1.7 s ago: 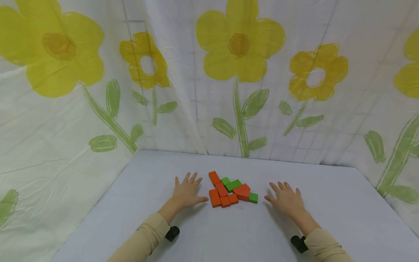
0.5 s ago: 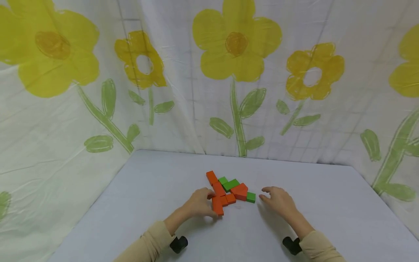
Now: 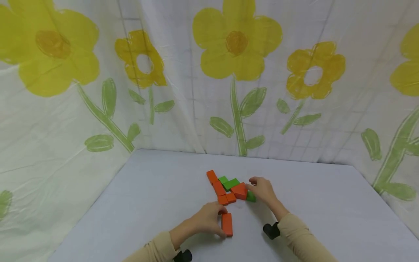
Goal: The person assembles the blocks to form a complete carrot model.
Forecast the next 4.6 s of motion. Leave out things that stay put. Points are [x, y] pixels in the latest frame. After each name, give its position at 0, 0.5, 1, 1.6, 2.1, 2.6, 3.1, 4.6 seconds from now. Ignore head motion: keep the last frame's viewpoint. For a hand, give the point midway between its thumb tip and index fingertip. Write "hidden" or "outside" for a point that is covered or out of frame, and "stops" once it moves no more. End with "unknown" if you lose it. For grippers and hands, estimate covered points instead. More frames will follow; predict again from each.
orange rectangular block: [238, 188] [238, 189] [239, 188] [240, 186] [241, 188] [237, 220] stops
right hand: [245, 184] [235, 190] [238, 188] [238, 188] [238, 188] [233, 221] [231, 223] [218, 187]

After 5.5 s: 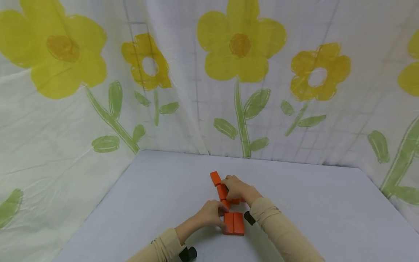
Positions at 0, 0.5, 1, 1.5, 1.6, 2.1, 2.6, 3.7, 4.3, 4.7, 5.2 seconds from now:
orange rectangular block: [222, 192] [230, 185] [247, 205] [248, 222] [248, 221] stops
orange square block: [235, 201] [235, 201] [235, 201] [235, 201] [235, 201] [235, 201] [235, 201] [235, 195] [242, 211] [237, 235] [234, 241]
right hand: [222, 191] [229, 187] [247, 207] [247, 224] [247, 224] [247, 225] [244, 215] [233, 199] [240, 213] [233, 236] [232, 241]

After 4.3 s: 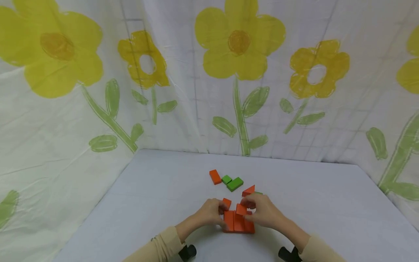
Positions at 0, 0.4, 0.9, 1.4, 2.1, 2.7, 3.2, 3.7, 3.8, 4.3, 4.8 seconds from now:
orange square block: [242, 210] [237, 234] [234, 239] stops
orange square block: [227, 203] [227, 203] [227, 203] [227, 203] [227, 203] [227, 203] [232, 199] [237, 203] [238, 206] [250, 229] [245, 238]
right hand: [240, 212] [233, 235] [232, 240] [232, 239] [231, 212] [224, 204] [228, 201] [234, 205] [235, 207] [246, 231] [241, 240]

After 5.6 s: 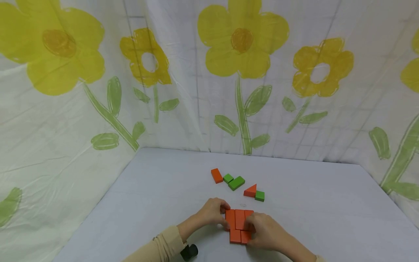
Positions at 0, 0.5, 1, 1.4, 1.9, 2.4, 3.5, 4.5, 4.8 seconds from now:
orange rectangular block: [217, 175] [217, 175] [217, 175] [217, 175] [219, 184] [222, 183] [242, 248] stops
right hand: [242, 238] [243, 238] [233, 204] [218, 182] [218, 191] [224, 185] [241, 251] stops

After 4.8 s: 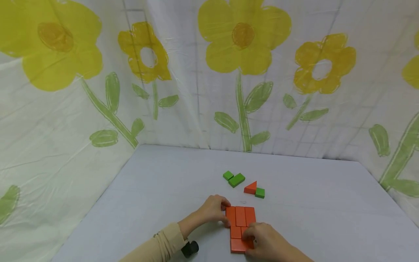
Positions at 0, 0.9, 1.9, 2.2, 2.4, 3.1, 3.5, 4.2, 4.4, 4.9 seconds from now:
orange triangular block: [251, 188] [251, 190] [245, 247] [245, 256] [244, 255] stops
right hand: [241, 247] [252, 186] [244, 249] [242, 260] [240, 258] [236, 259] [236, 258] [240, 223] [244, 192] [236, 180]

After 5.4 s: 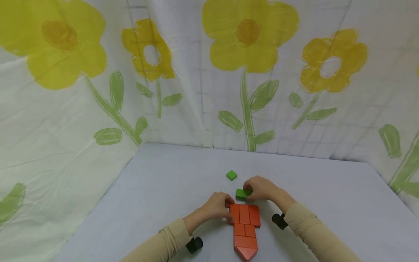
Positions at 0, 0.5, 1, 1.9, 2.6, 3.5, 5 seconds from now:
green square block: [232, 175] [232, 175] [232, 175] [232, 179] [233, 191] stops
green square block: hidden hidden hidden hidden hidden [264, 193] [254, 192]
right hand: [242, 196] [242, 197] [241, 195] [232, 177] [233, 190] [263, 192] [251, 193]

